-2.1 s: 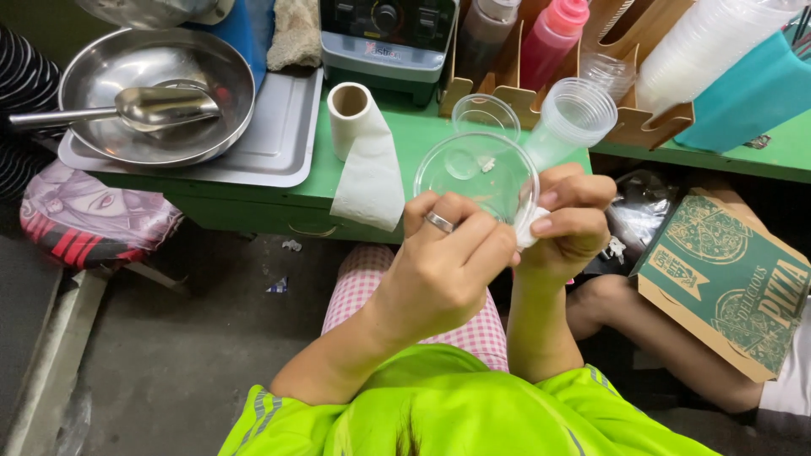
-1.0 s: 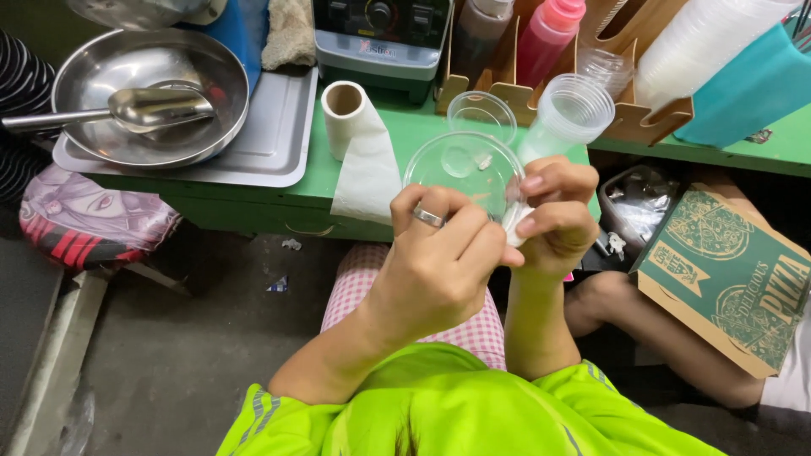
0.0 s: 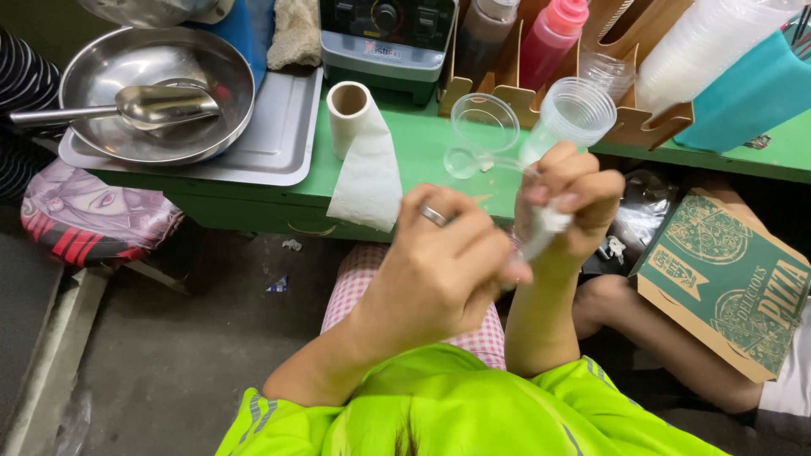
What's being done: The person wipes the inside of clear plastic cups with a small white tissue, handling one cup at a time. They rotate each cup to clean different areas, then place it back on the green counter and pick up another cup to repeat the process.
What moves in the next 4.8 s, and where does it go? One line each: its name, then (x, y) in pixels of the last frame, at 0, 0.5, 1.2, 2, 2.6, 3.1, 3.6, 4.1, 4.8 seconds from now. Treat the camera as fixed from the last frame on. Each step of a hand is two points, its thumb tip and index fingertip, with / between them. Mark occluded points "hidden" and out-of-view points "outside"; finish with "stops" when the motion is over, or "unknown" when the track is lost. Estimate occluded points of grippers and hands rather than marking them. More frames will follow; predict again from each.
clear plastic cup: (488, 222) (490, 224) (556, 290) (429, 225) (439, 215) (439, 194) (449, 196) (458, 213) (436, 194)
small white tissue: (544, 229) (545, 192) (485, 221) (519, 203) (456, 174) (478, 183) (486, 177) (495, 185) (476, 194)
left hand: (531, 267)/(495, 265) (536, 275)/(493, 284) (535, 355)/(503, 338) (405, 202)/(406, 230) (419, 196)/(422, 222) (475, 228)/(455, 234) (480, 236)/(458, 242) (486, 279)/(454, 280) (473, 236)/(448, 221)
right hand: (548, 208)/(567, 208) (534, 191)/(554, 195) (475, 203)/(490, 209) (518, 189)/(527, 167) (451, 186)/(464, 185) (472, 191)/(485, 188) (485, 175)/(492, 184) (499, 176)/(507, 193) (488, 187)/(477, 187)

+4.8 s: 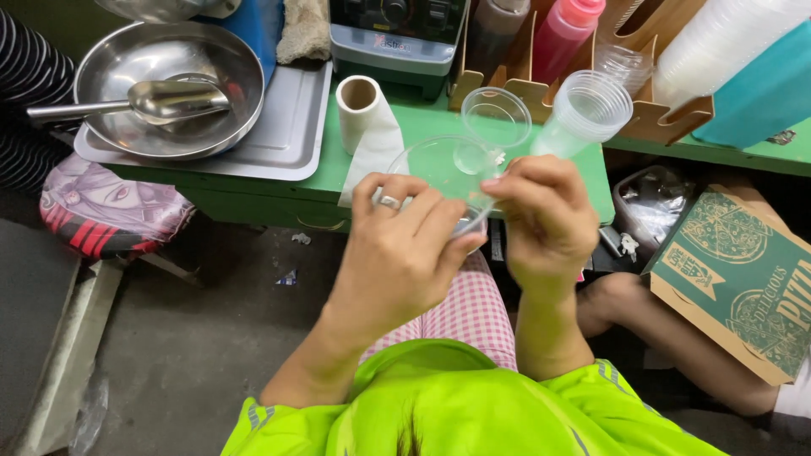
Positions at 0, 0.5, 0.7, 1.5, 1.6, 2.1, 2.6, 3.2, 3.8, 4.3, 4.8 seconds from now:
clear plastic cup: (446, 193) (475, 226) (485, 243) (510, 275) (512, 277) (499, 244) (414, 147) (499, 147) (665, 40) (606, 101) (595, 108)
small white tissue: (487, 193) (522, 197) (507, 191) (476, 224) (474, 228) (485, 218) (493, 210) (585, 223) (589, 231) (584, 231) (566, 209)
left hand: (484, 236)/(458, 220) (495, 276)/(470, 295) (479, 282)/(472, 306) (460, 335)/(462, 313) (453, 331)/(461, 307) (409, 286)/(456, 273) (322, 163)/(359, 181) (415, 138)/(441, 160) (675, 69)/(661, 74) (602, 98)/(610, 84) (494, 118)/(485, 119)
right hand: (500, 186)/(488, 185) (532, 192)/(538, 199) (523, 187)/(529, 192) (486, 218)/(488, 203) (480, 222)/(480, 206) (433, 225)/(437, 217) (490, 198)/(493, 190) (587, 212)/(592, 216) (596, 224)/(592, 217) (585, 226)/(589, 223) (579, 206)/(579, 194)

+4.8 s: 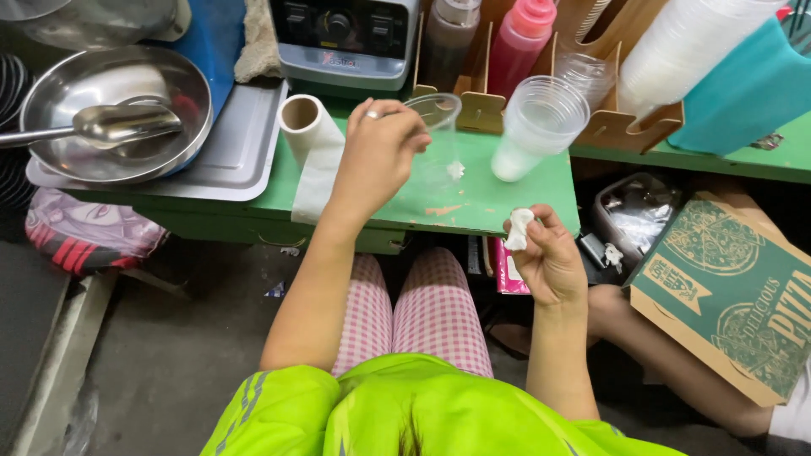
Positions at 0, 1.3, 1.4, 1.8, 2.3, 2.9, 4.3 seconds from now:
clear plastic cup: (428, 139) (381, 223) (381, 228) (376, 248) (377, 259) (397, 240) (371, 244)
small white tissue: (518, 229) (393, 225) (398, 227) (433, 217) (430, 222) (461, 220) (436, 247)
left hand: (432, 139)/(423, 141) (379, 238)/(394, 239) (381, 245)/(396, 245) (387, 296)/(403, 289) (360, 352)/(376, 308) (418, 285)/(413, 301) (401, 277)/(399, 295)
right hand: (531, 226)/(532, 213) (388, 226)/(391, 240) (397, 218)/(400, 233) (433, 211)/(446, 217) (434, 217)/(429, 239) (467, 217)/(473, 230) (441, 240)/(450, 253)

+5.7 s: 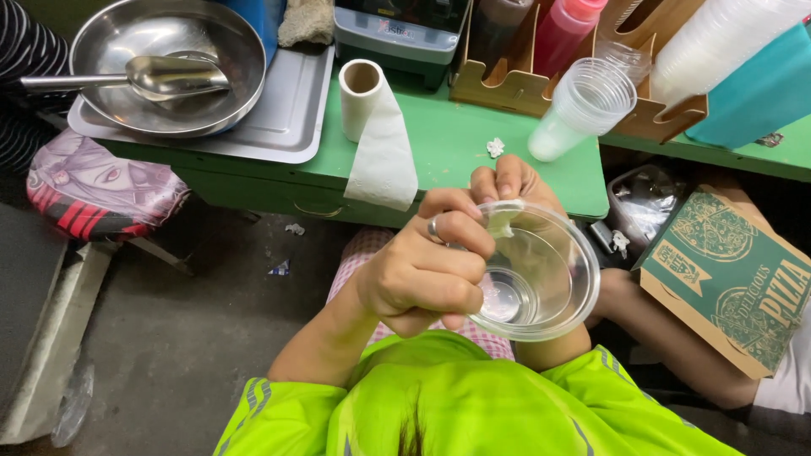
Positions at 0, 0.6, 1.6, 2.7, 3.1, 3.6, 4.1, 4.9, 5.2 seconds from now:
clear plastic cup: (523, 275) (499, 258) (537, 265) (450, 131) (516, 94) (618, 73) (606, 89) stops
small white tissue: (502, 218) (498, 206) (520, 214) (549, 197) (593, 210) (620, 221) (611, 187) (556, 146) (550, 144)
left hand: (457, 324)/(464, 307) (428, 248)/(462, 254) (505, 289)/(509, 306) (386, 123)/(417, 134) (484, 112)/(501, 115) (640, 95)/(629, 91) (638, 124)/(630, 95) (543, 129)/(536, 136) (530, 121)/(523, 130)
right hand: (510, 213)/(512, 198) (517, 196)/(519, 203) (541, 213)/(541, 195) (556, 190)/(558, 184) (600, 204)/(605, 202) (630, 216)/(634, 219) (626, 181)/(625, 168) (568, 152)/(572, 139) (575, 144)/(555, 137)

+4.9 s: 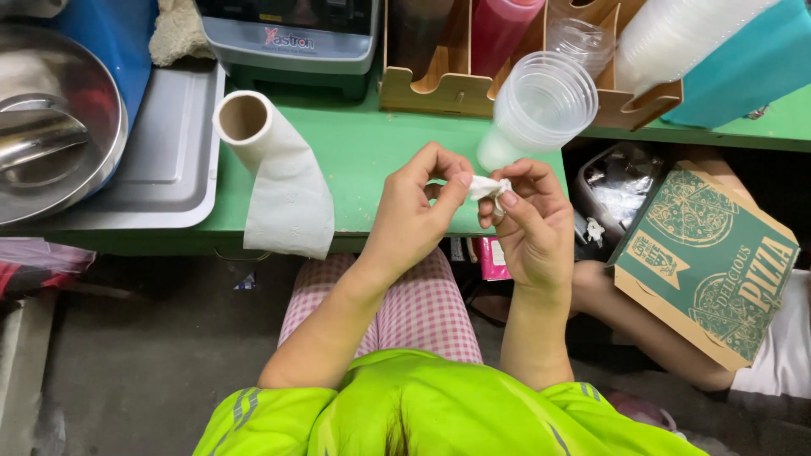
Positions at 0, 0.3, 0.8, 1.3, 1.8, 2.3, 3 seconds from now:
small white tissue: (489, 190) (481, 188) (469, 182) (478, 172) (471, 171) (474, 176) (504, 199)
left hand: (467, 176)/(460, 185) (450, 169)/(443, 180) (442, 170)/(440, 164) (462, 186)/(463, 184) (463, 177)/(448, 171) (467, 181)/(467, 167) (498, 202)/(488, 196)
right hand: (506, 193)/(511, 173) (514, 181)/(492, 168) (481, 190)/(485, 200) (478, 179)/(478, 162) (471, 188)/(473, 162) (489, 181)/(516, 144) (494, 212)/(489, 177)

